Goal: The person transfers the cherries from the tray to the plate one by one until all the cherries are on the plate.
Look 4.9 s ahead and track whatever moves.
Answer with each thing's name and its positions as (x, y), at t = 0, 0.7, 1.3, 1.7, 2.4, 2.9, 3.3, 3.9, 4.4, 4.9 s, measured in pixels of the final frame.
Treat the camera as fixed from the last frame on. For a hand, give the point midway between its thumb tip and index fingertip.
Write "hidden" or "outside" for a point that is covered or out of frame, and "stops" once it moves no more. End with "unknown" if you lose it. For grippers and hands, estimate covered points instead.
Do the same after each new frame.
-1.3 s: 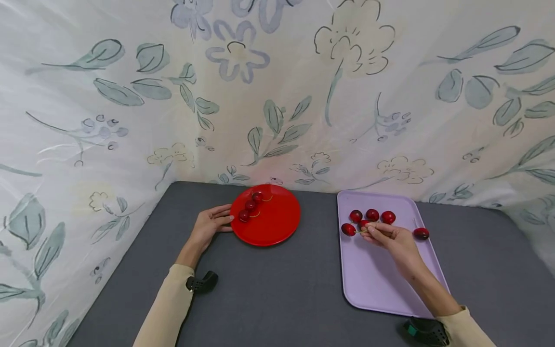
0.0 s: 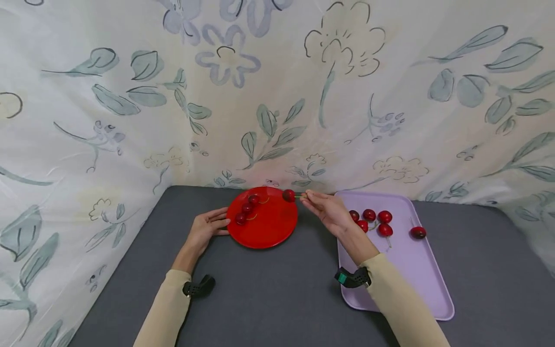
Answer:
red cherry: (289, 196) (263, 199) (252, 214) (246, 217) stops
right hand: (308, 192) (279, 198) (266, 206) (263, 210) (272, 210) (293, 203) (319, 197) (379, 206) (400, 232) (390, 247)

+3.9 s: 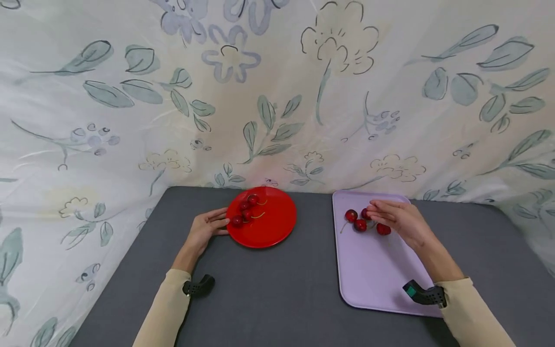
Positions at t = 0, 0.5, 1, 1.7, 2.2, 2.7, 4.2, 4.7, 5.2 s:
red cherry: (383, 229) (383, 229) (383, 229) (382, 229) (381, 227) (372, 226) (313, 205) (292, 203) (268, 201)
right hand: (375, 204) (397, 229) (387, 245) (382, 244) (384, 243) (382, 235) (325, 212) (302, 208) (280, 205)

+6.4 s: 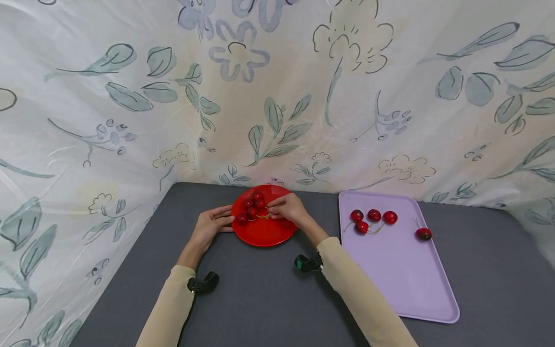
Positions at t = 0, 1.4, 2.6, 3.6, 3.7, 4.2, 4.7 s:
red cherry: (423, 234) (423, 234) (424, 234) (428, 249) (429, 250) (430, 253) (421, 255)
right hand: (269, 208) (347, 191) (419, 223) (422, 241) (422, 240) (420, 238) (411, 240)

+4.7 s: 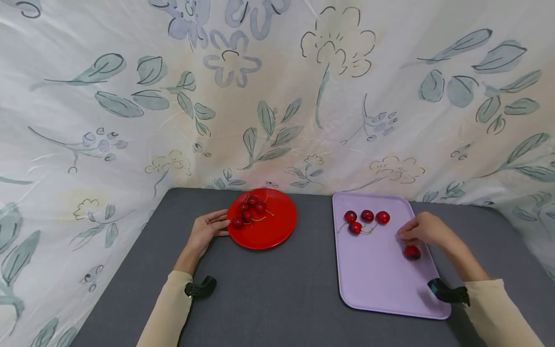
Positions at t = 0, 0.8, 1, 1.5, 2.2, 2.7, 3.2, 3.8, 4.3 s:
red cherry: (412, 253) (340, 230) (328, 219) (307, 218) (274, 209) (258, 204) (250, 206) stops
right hand: (403, 239) (357, 224) (347, 217) (327, 216) (293, 207) (275, 202) (266, 202) (265, 207) (265, 209)

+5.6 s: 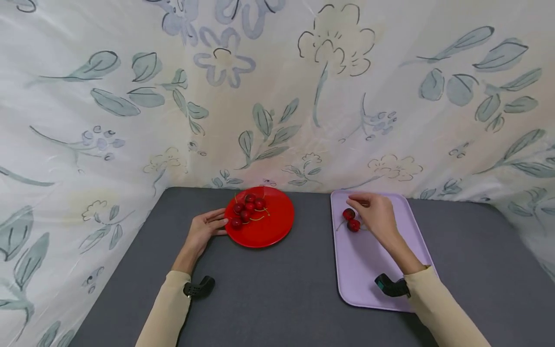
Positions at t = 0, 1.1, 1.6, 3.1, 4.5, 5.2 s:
red cherry: (353, 226) (354, 224) (354, 211) (288, 202) (257, 213) (259, 211)
right hand: (350, 200) (365, 229) (364, 220) (297, 210) (266, 221) (296, 206)

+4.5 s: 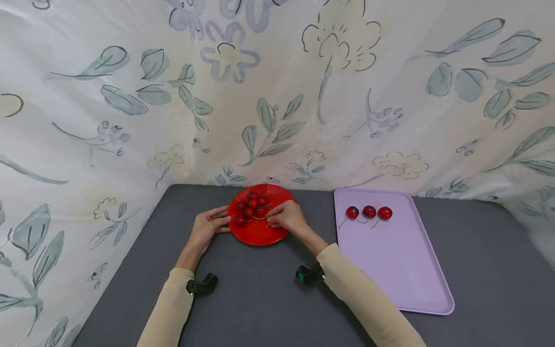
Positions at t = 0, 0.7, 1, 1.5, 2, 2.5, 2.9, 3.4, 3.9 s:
red cherry: (385, 213) (385, 213) (385, 213) (384, 212) (383, 211) (383, 210) (384, 212) (386, 209) (384, 201)
right hand: (269, 218) (299, 204) (327, 197) (380, 215) (385, 225) (389, 224) (387, 227) (388, 221) (386, 208)

